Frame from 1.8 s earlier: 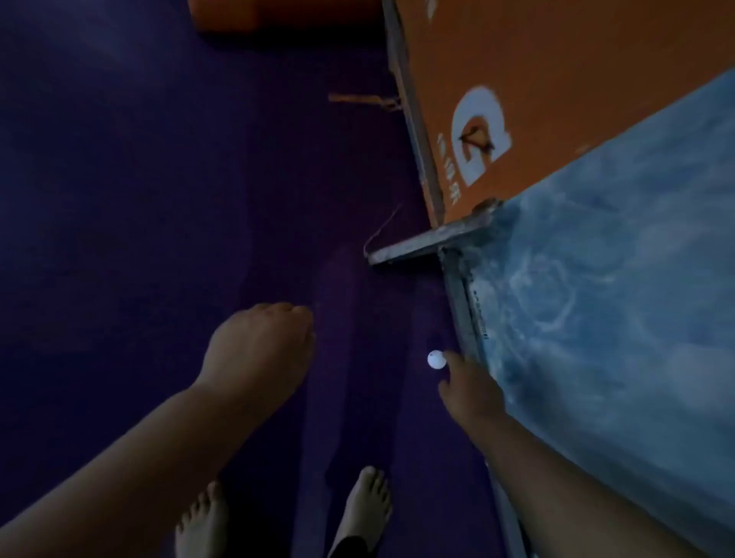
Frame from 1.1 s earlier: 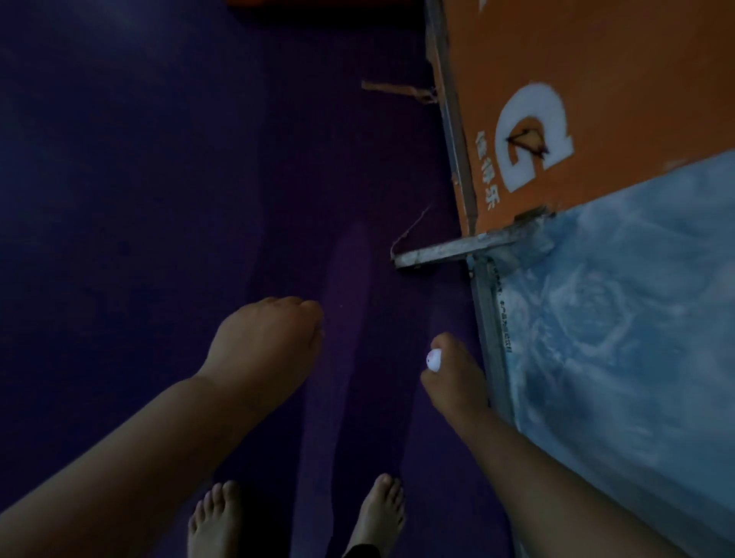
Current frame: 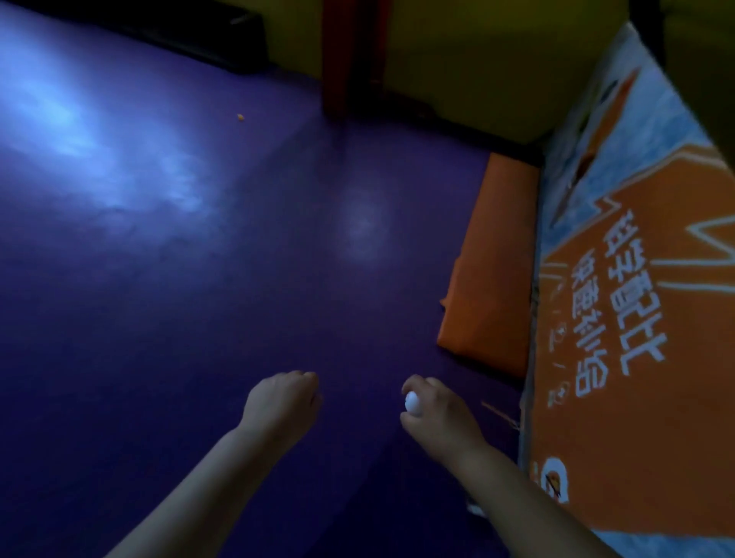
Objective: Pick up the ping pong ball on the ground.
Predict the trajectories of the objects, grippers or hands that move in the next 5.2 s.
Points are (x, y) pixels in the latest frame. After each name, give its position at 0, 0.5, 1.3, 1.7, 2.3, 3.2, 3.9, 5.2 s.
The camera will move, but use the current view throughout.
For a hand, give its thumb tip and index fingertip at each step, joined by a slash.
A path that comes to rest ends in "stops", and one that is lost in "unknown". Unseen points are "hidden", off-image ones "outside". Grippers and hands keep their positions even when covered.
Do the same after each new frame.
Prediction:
white ping pong ball: (412, 403) (293, 422) outside outside outside outside outside outside
left hand: (316, 382)/(309, 395) (166, 493)/(159, 501) outside outside outside outside outside outside
right hand: (407, 407)/(402, 391) (287, 434)/(285, 424) outside outside outside outside outside outside

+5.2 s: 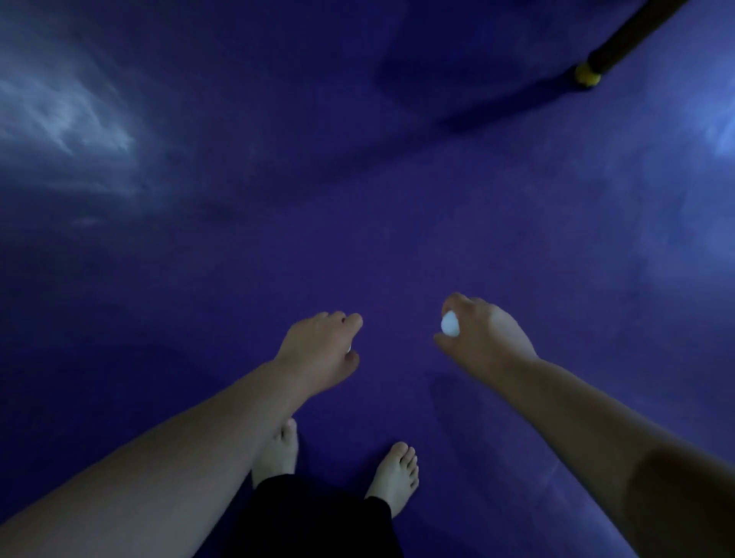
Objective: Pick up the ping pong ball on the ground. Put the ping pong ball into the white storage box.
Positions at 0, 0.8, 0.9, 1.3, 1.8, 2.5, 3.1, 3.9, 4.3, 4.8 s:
white ping pong ball: (450, 324) hidden hidden hidden hidden hidden hidden outside outside outside
white ping pong ball: (349, 346) hidden hidden hidden hidden hidden hidden hidden outside outside

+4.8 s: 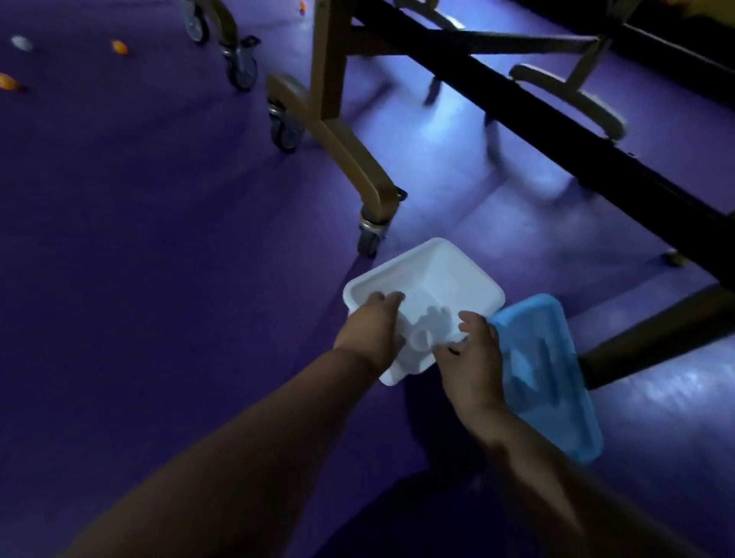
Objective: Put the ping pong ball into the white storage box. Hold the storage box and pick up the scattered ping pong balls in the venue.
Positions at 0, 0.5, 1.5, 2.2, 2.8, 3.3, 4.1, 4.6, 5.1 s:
white storage box with orange latches: (425, 305) (425, 305) (425, 305) (422, 306) (197, 370) outside outside outside hidden
white ping pong ball: (421, 339) (421, 339) (421, 339) (423, 320) (184, 377) outside outside outside hidden
white ping pong ball: (390, 302) (426, 329) hidden (417, 339) (129, 388) outside outside outside hidden
white ping pong ball: (601, 541) (601, 541) (479, 427) (338, 453) (189, 480) outside outside outside hidden
left hand: (400, 334)/(400, 294) (465, 414)/(459, 398) (373, 426)/(382, 409) (278, 431)/(294, 413) outside/(55, 515) outside outside unknown
right hand: (439, 346)/(453, 315) outside (466, 429)/(480, 436) (413, 370)/(407, 375) (257, 464)/(246, 457) outside (46, 533)/(19, 529) outside unknown

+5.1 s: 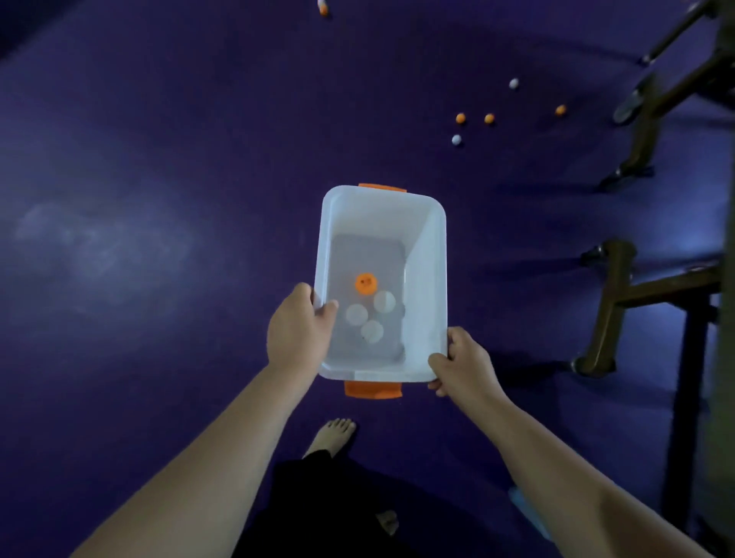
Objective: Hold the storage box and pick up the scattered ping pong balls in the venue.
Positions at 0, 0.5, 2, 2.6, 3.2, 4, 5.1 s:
white storage box with orange latches: (381, 284) (286, 365) hidden outside outside outside outside
white ping pong ball: (372, 333) (311, 434) hidden outside outside outside outside
white ping pong ball: (384, 301) (310, 377) hidden outside outside outside outside
white ping pong ball: (356, 314) (280, 414) hidden outside outside outside outside
orange ping pong ball: (365, 283) (292, 334) hidden outside outside outside outside
left hand: (327, 299)/(313, 314) (209, 398)/(191, 440) unknown
right hand: (437, 360)/(431, 343) (380, 398)/(391, 395) outside outside outside outside outside

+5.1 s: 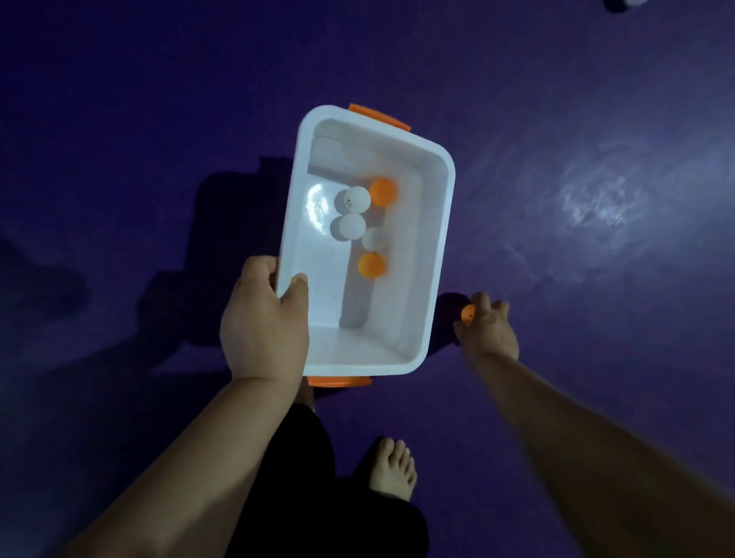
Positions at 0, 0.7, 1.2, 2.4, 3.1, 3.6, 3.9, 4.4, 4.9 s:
white storage box with orange latches: (363, 242) outside hidden outside hidden hidden hidden hidden hidden
white ping pong ball: (351, 227) outside hidden outside hidden hidden hidden hidden hidden
white ping pong ball: (357, 199) outside hidden outside hidden hidden hidden hidden hidden
white ping pong ball: (376, 239) outside hidden outside hidden hidden hidden hidden hidden
orange ping pong ball: (382, 192) outside hidden outside hidden hidden hidden hidden hidden
orange ping pong ball: (371, 265) outside hidden outside hidden hidden hidden hidden hidden
orange ping pong ball: (469, 313) outside hidden outside hidden hidden hidden hidden hidden
left hand: (296, 271)/(282, 267) outside unknown
right hand: (461, 322)/(474, 305) outside unknown

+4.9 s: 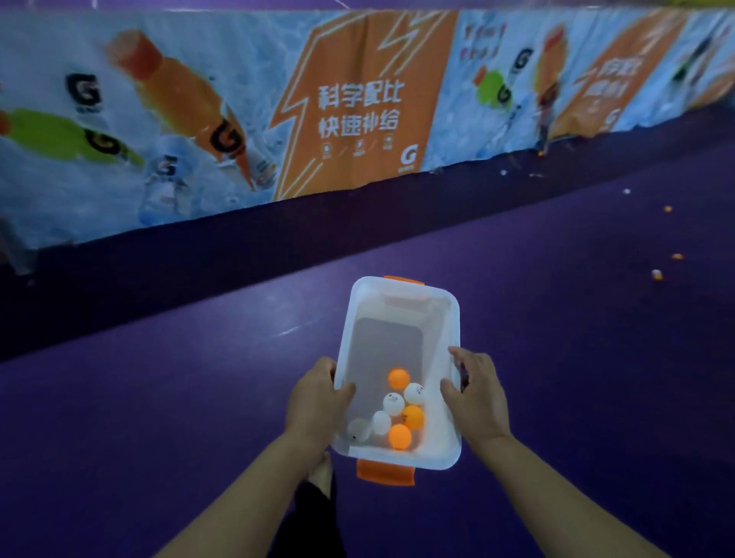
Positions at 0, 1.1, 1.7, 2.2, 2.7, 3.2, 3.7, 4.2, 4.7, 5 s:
white storage box with orange latches: (397, 373) (489, 192) (505, 139) (534, 115) (569, 95) (579, 77) (602, 80) (599, 80) (579, 100) (560, 126)
white ping pong ball: (381, 422) (469, 210) (492, 152) (520, 120) (567, 99) (574, 77) (598, 76) (601, 78) (580, 99) (562, 126)
white ping pong ball: (393, 404) (479, 206) (500, 149) (526, 118) (571, 96) (581, 74) (604, 76) (603, 76) (582, 98) (563, 124)
white ping pong ball: (415, 394) (493, 205) (511, 148) (535, 117) (576, 92) (587, 72) (610, 76) (608, 76) (587, 98) (567, 124)
white ping pong ball: (358, 430) (458, 202) (484, 146) (514, 114) (565, 98) (573, 76) (597, 75) (599, 74) (578, 97) (559, 124)
orange ping pong ball: (399, 379) (485, 197) (503, 143) (526, 113) (569, 91) (581, 70) (602, 73) (600, 74) (580, 96) (560, 122)
orange ping pong ball: (412, 416) (488, 213) (507, 154) (531, 122) (574, 99) (581, 77) (607, 78) (606, 78) (585, 100) (566, 126)
orange ping pong ball: (400, 436) (477, 218) (499, 157) (525, 124) (572, 102) (578, 80) (601, 80) (605, 80) (583, 101) (565, 127)
left hand: (347, 378)/(339, 382) (461, 186)/(454, 178) (485, 134)/(478, 134) (516, 109)/(513, 107) (553, 93)/(550, 90) (565, 75)/(563, 71) (589, 75)/(590, 70) (588, 76)/(585, 76) (570, 96)/(567, 96) (550, 122)/(545, 124)
right hand: (445, 377)/(450, 348) (515, 207)/(527, 198) (526, 147)/(534, 141) (552, 123)/(559, 119) (586, 101)/(590, 97) (593, 83)/(600, 81) (614, 86)/(621, 88) (609, 85)/(613, 86) (587, 105)/(588, 106) (568, 130)/(569, 131)

